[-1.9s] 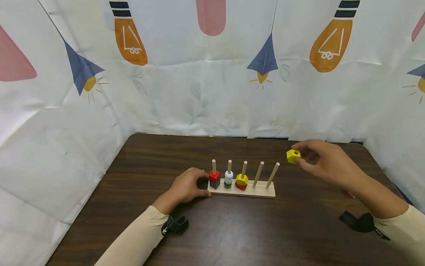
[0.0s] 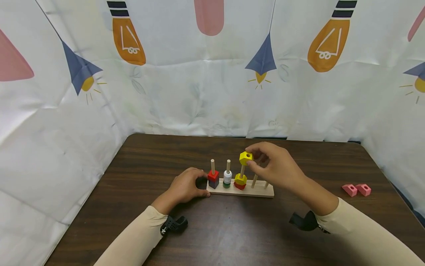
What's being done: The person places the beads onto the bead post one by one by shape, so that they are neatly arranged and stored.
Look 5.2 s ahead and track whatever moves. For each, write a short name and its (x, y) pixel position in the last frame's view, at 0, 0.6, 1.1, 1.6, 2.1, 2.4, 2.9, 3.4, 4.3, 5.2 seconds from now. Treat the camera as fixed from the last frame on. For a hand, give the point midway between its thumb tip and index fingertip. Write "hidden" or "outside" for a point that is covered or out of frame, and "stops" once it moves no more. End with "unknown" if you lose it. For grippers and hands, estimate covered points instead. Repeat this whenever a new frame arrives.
yellow polygonal wooden bead: (246, 158) (243, 163) (242, 173) stops
pink trapezoid wooden bead: (350, 190) (350, 190) (350, 190) (350, 190) (350, 190) (350, 190) (350, 190) (349, 190) (315, 182) (290, 159)
right hand: (242, 160) (238, 163) (243, 164) (243, 170) (254, 190) (275, 192) (338, 185) (351, 194) (315, 185) (290, 162)

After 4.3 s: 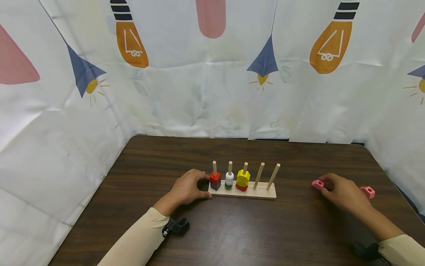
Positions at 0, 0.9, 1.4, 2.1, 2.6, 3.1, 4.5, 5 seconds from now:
pink trapezoid wooden bead: (318, 184) (292, 161) (285, 157) (269, 160) (263, 161) (261, 168) (254, 186) (255, 187)
right hand: (317, 188) (292, 164) (285, 161) (269, 164) (262, 166) (260, 171) (254, 190) (278, 187)

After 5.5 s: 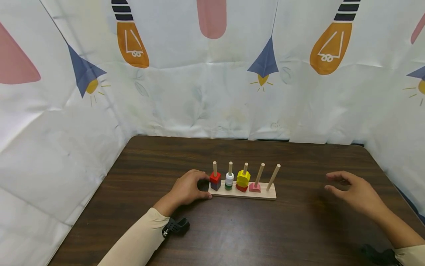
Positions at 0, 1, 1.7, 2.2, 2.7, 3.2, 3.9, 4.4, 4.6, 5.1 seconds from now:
pink trapezoid wooden bead: (367, 192) (367, 192) (354, 187) (322, 183) (303, 177) (300, 169) (291, 159) (276, 160) (270, 161) (262, 164)
right hand: (322, 184) (368, 189) (353, 188) (318, 184) (301, 179) (297, 172) (289, 163) (273, 163) (267, 165) (258, 167)

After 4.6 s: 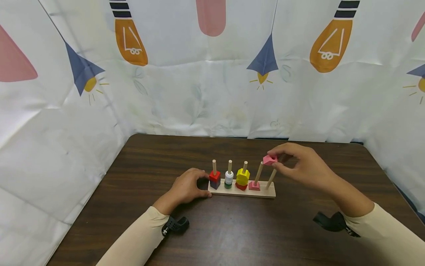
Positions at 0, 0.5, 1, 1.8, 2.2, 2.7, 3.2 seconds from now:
pink trapezoid wooden bead: (270, 160) (261, 162) (259, 170) (254, 182) stops
right hand: (266, 163) (258, 165) (257, 170) (253, 187) (257, 183) (289, 168) (290, 167)

